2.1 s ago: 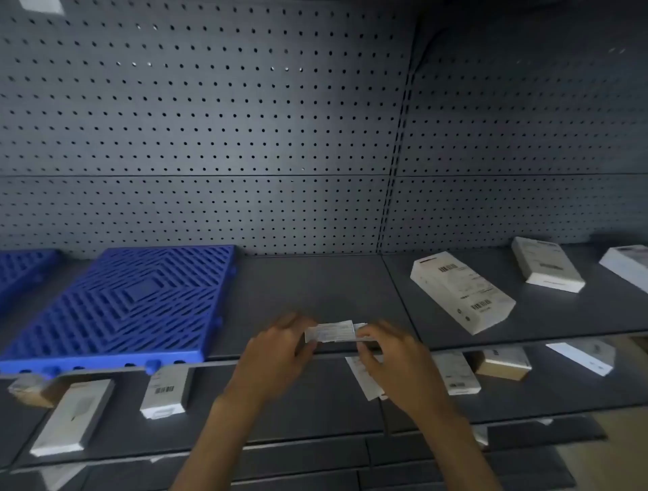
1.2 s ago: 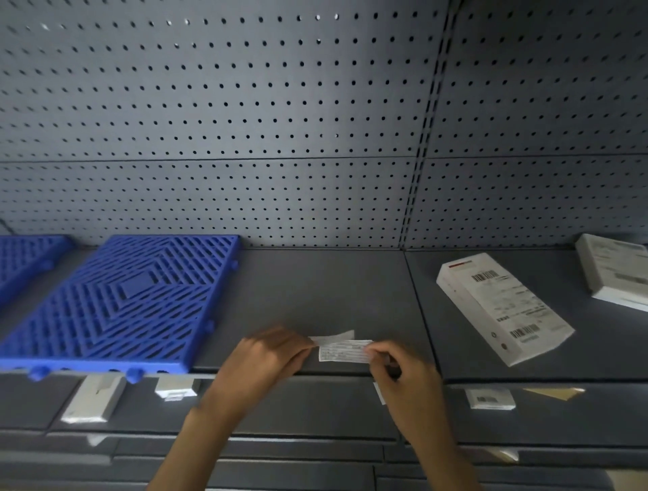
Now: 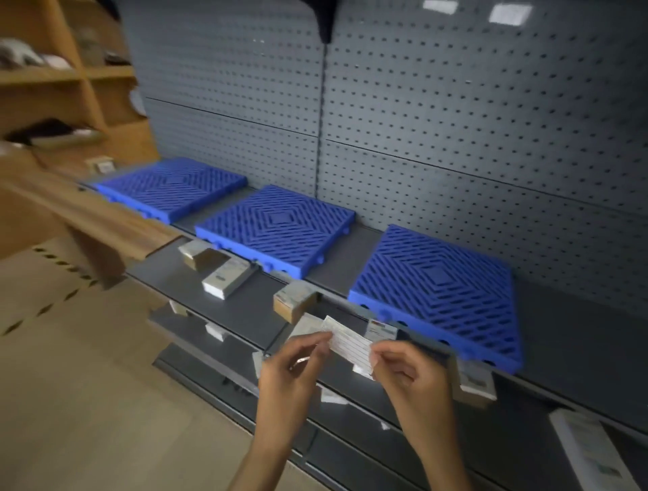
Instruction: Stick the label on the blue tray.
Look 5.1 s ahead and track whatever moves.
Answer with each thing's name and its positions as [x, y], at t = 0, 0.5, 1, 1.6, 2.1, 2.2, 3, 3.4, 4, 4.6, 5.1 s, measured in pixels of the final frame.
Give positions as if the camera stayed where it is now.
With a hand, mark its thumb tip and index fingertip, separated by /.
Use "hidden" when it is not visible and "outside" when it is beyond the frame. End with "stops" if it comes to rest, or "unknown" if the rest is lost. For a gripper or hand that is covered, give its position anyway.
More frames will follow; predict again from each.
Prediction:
white paper label: [348, 343] [209, 273] [156, 208] [136, 187] [139, 192] stops
left hand: [325, 344]/[331, 336] [189, 279]/[186, 274] [135, 211]/[137, 205] [118, 185]/[124, 180] [118, 192]/[131, 192] [123, 198]/[130, 193] [118, 198]/[132, 197] [176, 258]/[191, 262] [340, 378]/[354, 377] [572, 441]/[589, 435] outside
right hand: [373, 360]/[371, 353] [233, 283]/[228, 273] [176, 217]/[172, 211] [150, 196]/[148, 189] [145, 198]/[155, 199] [145, 201]/[153, 199] [154, 209]/[163, 209] [201, 286]/[209, 287] [370, 444]/[374, 440] outside outside

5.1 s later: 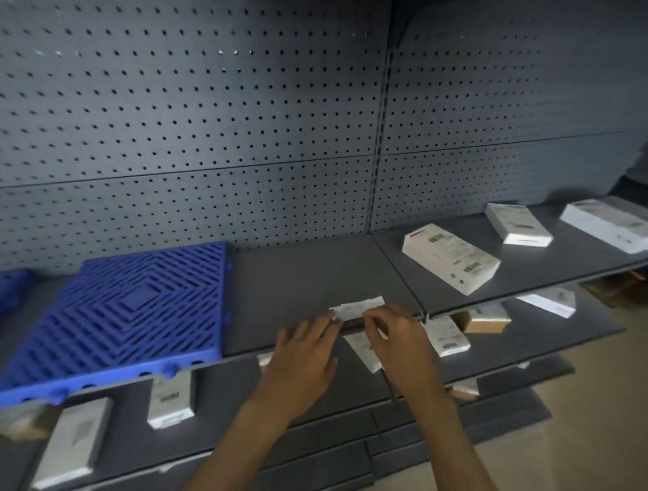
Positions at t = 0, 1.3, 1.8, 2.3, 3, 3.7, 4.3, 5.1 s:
white paper label: [357, 308] [259, 334] outside outside outside outside outside outside
left hand: [334, 360]/[337, 319] [242, 352]/[238, 343] outside outside outside outside outside [322, 376]/[328, 366]
right hand: [371, 323]/[366, 321] [288, 331]/[281, 331] outside outside outside outside outside/[22, 482] [364, 401]/[360, 399]

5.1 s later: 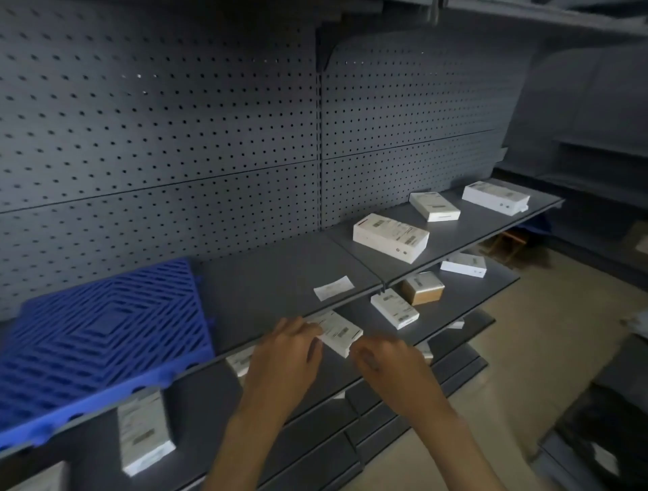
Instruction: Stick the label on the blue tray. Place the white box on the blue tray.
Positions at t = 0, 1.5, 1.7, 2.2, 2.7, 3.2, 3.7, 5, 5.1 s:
white paper label: [333, 288] [277, 305] [221, 329] [101, 372] [108, 372] stops
left hand: [317, 341]/[319, 333] [262, 320]/[262, 313] [199, 348]/[196, 337] [68, 393]/[68, 375] [78, 393]/[76, 383] [114, 368]/[110, 361] [306, 328]/[307, 323] [427, 231]/[411, 222] [426, 232]/[407, 218]
right hand: [355, 351]/[351, 353] [293, 294]/[298, 284] [239, 318]/[246, 316] [128, 361]/[127, 360] [126, 366]/[135, 361] [170, 349]/[174, 343] [365, 325]/[364, 325] [461, 232]/[458, 227] [452, 225]/[449, 217]

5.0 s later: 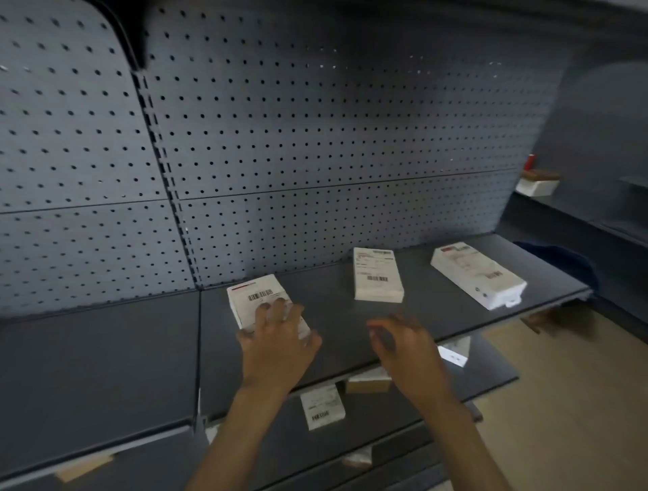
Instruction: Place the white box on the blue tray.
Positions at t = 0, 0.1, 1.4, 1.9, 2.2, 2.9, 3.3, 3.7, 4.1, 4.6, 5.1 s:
long white box with barcodes: [263, 307] [266, 305] [171, 361] outside outside outside outside outside outside outside outside
flat white box: [378, 274] [378, 274] [298, 297] [42, 395] outside outside outside outside outside outside outside
left hand: [315, 330]/[302, 307] [310, 333]/[296, 302] [226, 385]/[205, 352] outside outside outside outside outside outside outside outside
right hand: [375, 339]/[371, 330] [373, 320]/[371, 306] [314, 328]/[303, 300] [6, 478]/[4, 423] outside outside outside outside outside outside outside

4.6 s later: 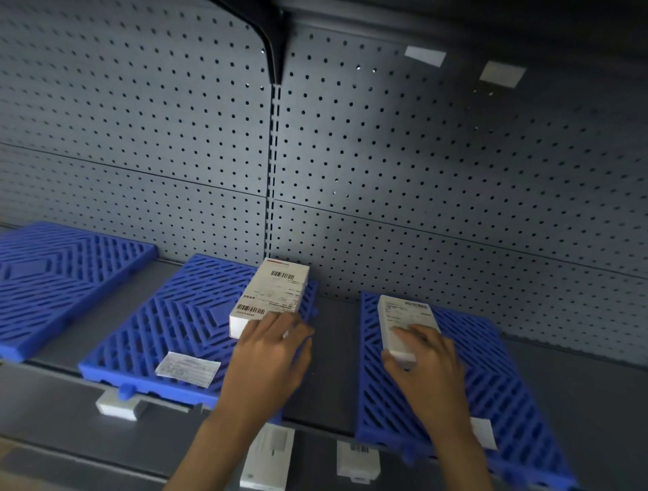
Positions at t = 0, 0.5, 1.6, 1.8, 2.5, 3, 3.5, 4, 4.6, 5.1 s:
left hand: [304, 340]/[306, 333] [312, 362]/[314, 355] outside outside outside outside outside outside outside outside
right hand: [385, 355]/[402, 329] [383, 353]/[399, 328] outside outside outside outside outside outside outside outside

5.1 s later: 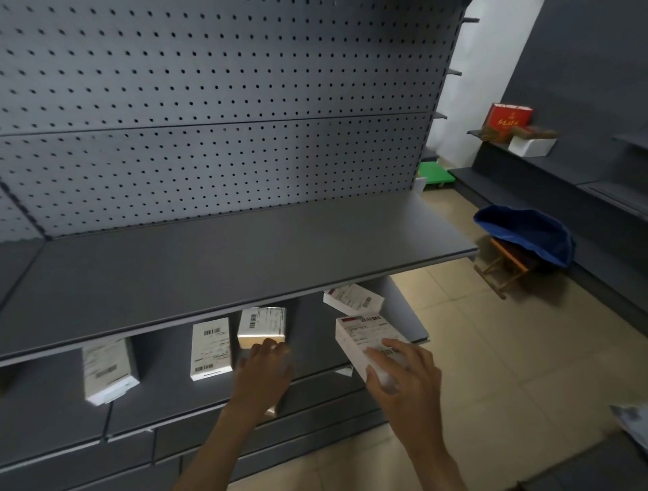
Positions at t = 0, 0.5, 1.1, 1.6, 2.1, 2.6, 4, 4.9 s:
white box with red mark and hang tab: [373, 346] [340, 347] [340, 346] [338, 355] [326, 350] [291, 397] hidden hidden
small brown box with white label: [261, 327] [264, 324] [271, 335] [266, 329] [245, 357] [188, 426] hidden hidden
left hand: [288, 365]/[287, 350] [285, 332]/[266, 316] [268, 354]/[278, 322] [288, 349]/[277, 325] [264, 380]/[257, 354] [205, 471]/[198, 432] unknown
right hand: [367, 376]/[370, 355] [332, 378]/[332, 358] [335, 371]/[334, 354] [331, 380]/[332, 363] [320, 377]/[323, 359] [286, 427]/[297, 410] unknown

